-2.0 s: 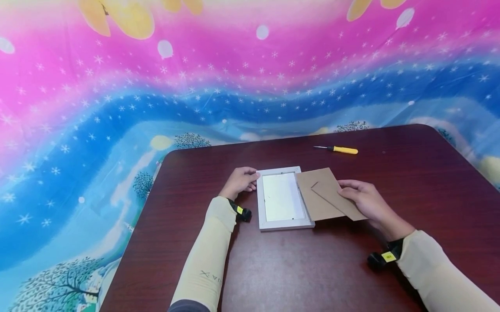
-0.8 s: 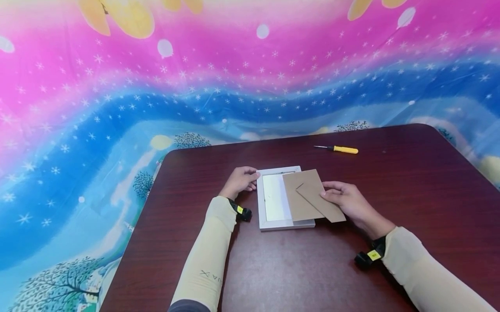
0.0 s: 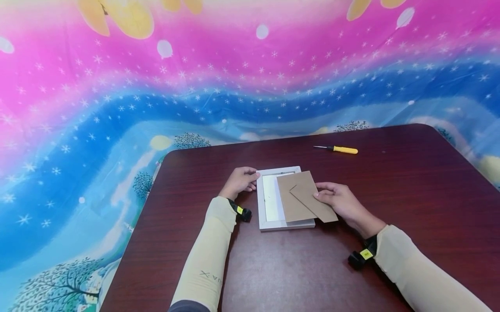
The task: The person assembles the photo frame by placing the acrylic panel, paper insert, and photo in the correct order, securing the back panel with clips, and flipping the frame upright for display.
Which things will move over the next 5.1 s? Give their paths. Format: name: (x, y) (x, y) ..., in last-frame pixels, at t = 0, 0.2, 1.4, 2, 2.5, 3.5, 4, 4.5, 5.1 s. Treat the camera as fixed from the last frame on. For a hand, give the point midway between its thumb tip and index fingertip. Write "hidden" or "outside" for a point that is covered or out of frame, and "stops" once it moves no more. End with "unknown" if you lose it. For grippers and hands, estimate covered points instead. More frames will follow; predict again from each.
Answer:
brown cardboard back panel with stand: (298, 196) (297, 195) (287, 195) (285, 195) stops
right hand: (317, 190) (315, 189) (305, 188) (301, 188) (301, 187) (299, 188) (295, 190) (294, 193) (291, 203)

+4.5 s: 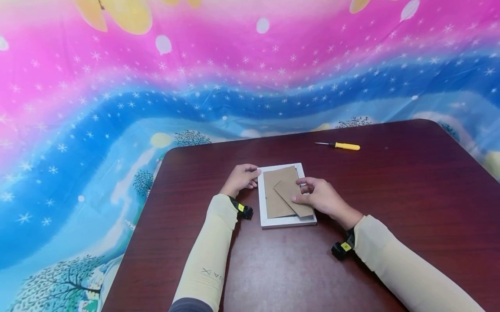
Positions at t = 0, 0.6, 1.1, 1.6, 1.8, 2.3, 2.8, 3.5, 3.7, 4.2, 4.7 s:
right hand: (296, 191) (293, 200) (294, 203) (295, 204) (295, 203) (295, 202) (295, 201) (297, 208) (302, 206) stops

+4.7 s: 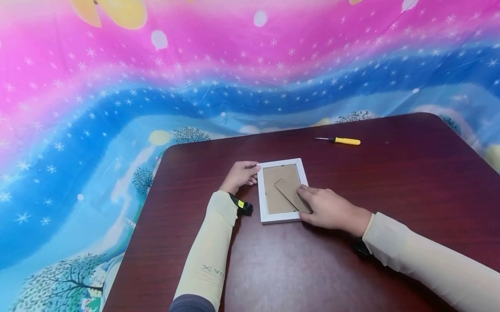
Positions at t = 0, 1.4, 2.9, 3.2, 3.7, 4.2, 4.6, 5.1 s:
right hand: (302, 200) (302, 206) (303, 208) (303, 209) (303, 210) (308, 206) (313, 192) (321, 175)

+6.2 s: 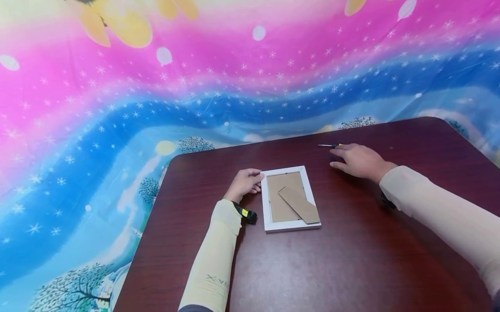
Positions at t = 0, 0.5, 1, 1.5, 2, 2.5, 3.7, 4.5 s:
right hand: (335, 159) (334, 153) (336, 148) (337, 145) (338, 145) (338, 146) (345, 149) (345, 149)

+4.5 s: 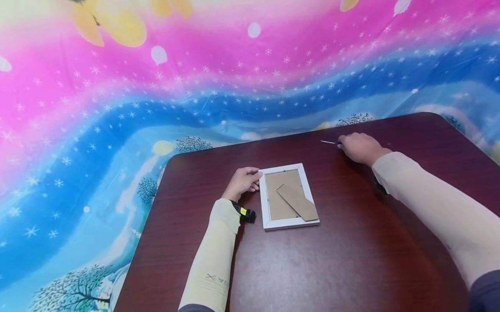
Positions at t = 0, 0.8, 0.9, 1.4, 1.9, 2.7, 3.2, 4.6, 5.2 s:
yellow-handled screwdriver: (342, 145) (336, 150) (334, 150) (328, 155) (323, 160) (314, 162) (308, 164) (303, 168) (302, 166)
right hand: (343, 146) (337, 153) (335, 153) (328, 157) (323, 161) (313, 163) (307, 166) (301, 169) (301, 168)

